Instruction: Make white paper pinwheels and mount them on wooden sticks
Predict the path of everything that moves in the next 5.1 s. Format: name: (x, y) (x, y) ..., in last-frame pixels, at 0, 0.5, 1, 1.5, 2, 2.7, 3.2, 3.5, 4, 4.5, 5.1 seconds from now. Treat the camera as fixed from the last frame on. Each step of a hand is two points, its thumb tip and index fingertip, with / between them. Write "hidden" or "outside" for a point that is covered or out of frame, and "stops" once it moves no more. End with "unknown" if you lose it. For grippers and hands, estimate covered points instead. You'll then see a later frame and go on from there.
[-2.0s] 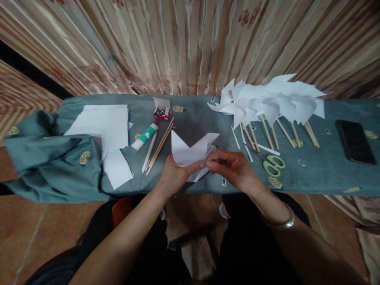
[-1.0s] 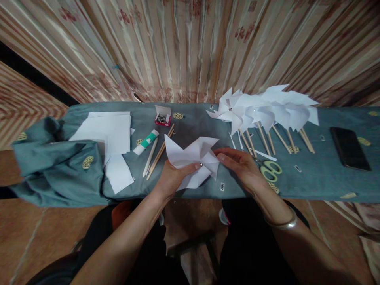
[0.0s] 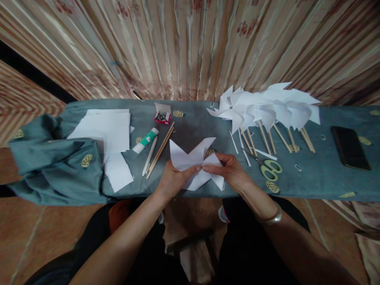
white paper pinwheel: (197, 164) (197, 161) (195, 159) (196, 156) (198, 156) (198, 158) (197, 159) (197, 158) (196, 153) (193, 156) (193, 164)
small metal thumbtack: (202, 166) (200, 164) (199, 162) (199, 160) (201, 160) (199, 160) (198, 160) (199, 160) (200, 158) (198, 162) (198, 171)
left hand: (201, 166)/(198, 161) (200, 163)/(197, 158) (199, 161)/(196, 157) (200, 159)/(196, 154) (200, 159)/(196, 154) (199, 159)/(198, 159) (198, 160)/(197, 163) (198, 159)/(196, 156) (200, 159)/(196, 151) (198, 163)/(193, 156) (197, 171)/(189, 167)
right hand: (202, 168)/(204, 165) (201, 164)/(203, 163) (200, 162)/(202, 159) (201, 160)/(203, 157) (203, 160)/(203, 156) (201, 161)/(199, 154) (201, 161)/(200, 156) (201, 160)/(200, 155) (201, 160)/(202, 156) (199, 164)/(200, 162) (199, 172)/(198, 171)

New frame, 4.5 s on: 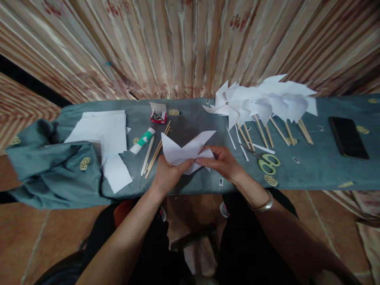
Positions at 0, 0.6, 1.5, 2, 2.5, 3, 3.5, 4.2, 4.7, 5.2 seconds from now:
white paper pinwheel: (189, 154) (189, 162) (217, 191) (218, 195) (219, 191) (239, 198) (248, 205) (246, 202) (241, 208) (243, 210)
wooden stick: (158, 153) (158, 153) (160, 146) (163, 146) (205, 176) (206, 187) (205, 187) (205, 187) (193, 177) (206, 190)
small metal thumbtack: (195, 160) (195, 169) hidden hidden hidden hidden hidden hidden hidden hidden
left hand: (194, 160)/(190, 154) (194, 169)/(186, 165) (161, 146)/(161, 143) (164, 146)/(166, 145) (211, 179)/(208, 178) (217, 194)/(211, 189) (214, 190)/(209, 190) (213, 191)/(208, 190) (197, 175)/(195, 177) (214, 191)/(209, 194)
right hand: (195, 161)/(197, 160) (195, 170)/(195, 169) (231, 186)/(219, 188) (234, 190)/(223, 194) (232, 187)/(221, 190) (243, 193)/(235, 187) (252, 200)/(240, 187) (247, 198)/(241, 184) (251, 200)/(240, 190) (245, 203)/(239, 195)

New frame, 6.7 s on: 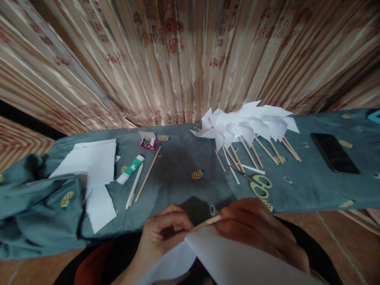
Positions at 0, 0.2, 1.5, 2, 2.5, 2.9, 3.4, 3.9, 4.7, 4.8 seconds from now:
white paper pinwheel: hidden hidden (203, 198) (193, 189) (192, 205) (194, 202) (194, 201) (193, 201) stops
wooden stick: (191, 230) (190, 230) hidden (171, 248) (177, 263) (182, 251) (184, 246) (184, 240) stops
left hand: (193, 234)/(193, 234) (193, 232)/(193, 234) (190, 218)/(191, 214) (187, 223)/(190, 212) (188, 230)/(189, 226) (190, 234)/(189, 228) (186, 252)/(191, 247) (186, 248)/(192, 247) stops

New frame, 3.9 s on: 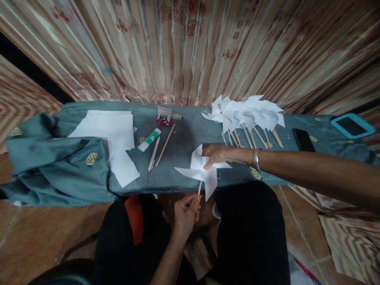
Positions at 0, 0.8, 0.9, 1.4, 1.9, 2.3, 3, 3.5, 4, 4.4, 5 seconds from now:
white paper pinwheel: (203, 169) (204, 169) (203, 169) (204, 168) (204, 168) (203, 158) (218, 121) (214, 120) (217, 117) (219, 118) (221, 120)
wooden stick: (199, 192) (200, 192) (200, 192) (200, 191) (201, 191) (198, 183) (209, 150) (208, 148) (209, 146) (210, 151) (209, 152)
small metal thumbtack: hidden hidden hidden hidden hidden (203, 157) (218, 119) (215, 118) (219, 116) (220, 116) (222, 119)
left hand: (203, 195)/(203, 198) (203, 195)/(203, 198) (203, 195)/(203, 198) (203, 194)/(203, 197) (203, 194)/(202, 197) (201, 188)/(200, 190) (216, 144)/(213, 147) (213, 146)/(210, 146) (212, 147)/(212, 144) (213, 149)/(213, 145) (213, 151)/(213, 147)
right hand: (206, 170)/(206, 166) (206, 170)/(209, 168) (206, 170)/(210, 167) (206, 169)/(210, 165) (206, 169)/(210, 165) (232, 159)/(231, 149) (233, 132)/(227, 137) (229, 129)/(224, 134) (229, 129)/(225, 135) (222, 132)/(219, 139) (244, 120)/(241, 118)

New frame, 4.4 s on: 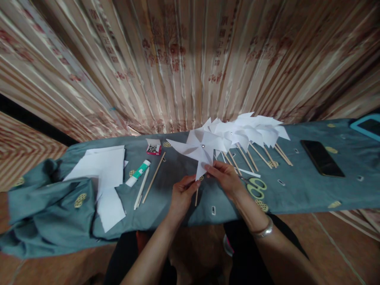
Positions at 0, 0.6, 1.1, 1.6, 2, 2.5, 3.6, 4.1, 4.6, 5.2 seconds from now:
white paper pinwheel: (202, 147) (205, 149) (202, 147) (215, 157) (215, 157) (213, 157) (207, 152) (206, 152) (201, 148) (198, 146)
wooden stick: (198, 184) (197, 186) (194, 184) (198, 191) (197, 190) (197, 191) (197, 183) (196, 181) (193, 180) (193, 177)
small metal thumbtack: (203, 146) (206, 148) (202, 147) (215, 157) (215, 157) (215, 156) (207, 152) (206, 152) (201, 148) (198, 146)
left hand: (200, 182)/(202, 176) (200, 184)/(202, 178) (199, 182)/(199, 181) (202, 191)/(204, 186) (202, 191)/(203, 186) (201, 191)/(204, 187) (198, 187)/(200, 180) (198, 186)/(199, 180) (195, 183)/(196, 178) (195, 182)/(195, 176)
right hand: (204, 166)/(205, 171) (229, 148)/(227, 145) (227, 151)/(226, 151) (245, 140)/(222, 147) (233, 152)/(223, 145) (231, 155)/(222, 145) (234, 150)/(227, 149) (231, 149)/(231, 146) (224, 156)/(225, 155) (212, 165)/(214, 168)

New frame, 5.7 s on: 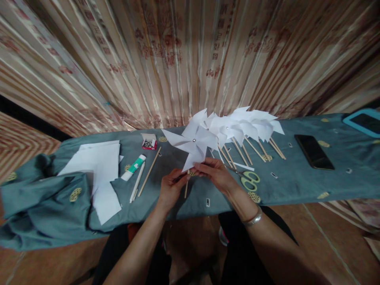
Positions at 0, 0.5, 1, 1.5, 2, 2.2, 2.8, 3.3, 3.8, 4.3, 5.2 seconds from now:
white paper pinwheel: (194, 141) (193, 141) (196, 144) (191, 145) (187, 144) (186, 145) (187, 144) (182, 145) (191, 151) (186, 148) (185, 148)
wooden stick: (188, 175) (188, 173) (189, 177) (184, 178) (182, 177) (182, 176) (182, 180) (179, 178) (182, 184) (180, 180) (179, 183)
small metal thumbtack: (194, 140) (193, 140) (196, 144) (191, 144) (188, 144) (187, 144) (187, 144) (182, 144) (191, 150) (186, 147) (186, 148)
left hand: (191, 176)/(191, 171) (190, 176)/(191, 170) (192, 181)/(192, 175) (187, 181)/(188, 174) (184, 181)/(186, 175) (183, 181)/(185, 175) (184, 181)/(186, 175) (180, 181)/(182, 174) (184, 188)/(186, 180) (181, 186)/(183, 179) (181, 187)/(183, 180)
right hand: (195, 164)/(194, 165) (190, 170)/(192, 178) (223, 139)/(218, 139) (214, 147)/(213, 148) (207, 155)/(205, 156) (204, 156)/(202, 158) (192, 164)/(193, 167) (206, 159)/(204, 165) (209, 149)/(208, 149) (202, 158)/(202, 157) (191, 166)/(193, 167)

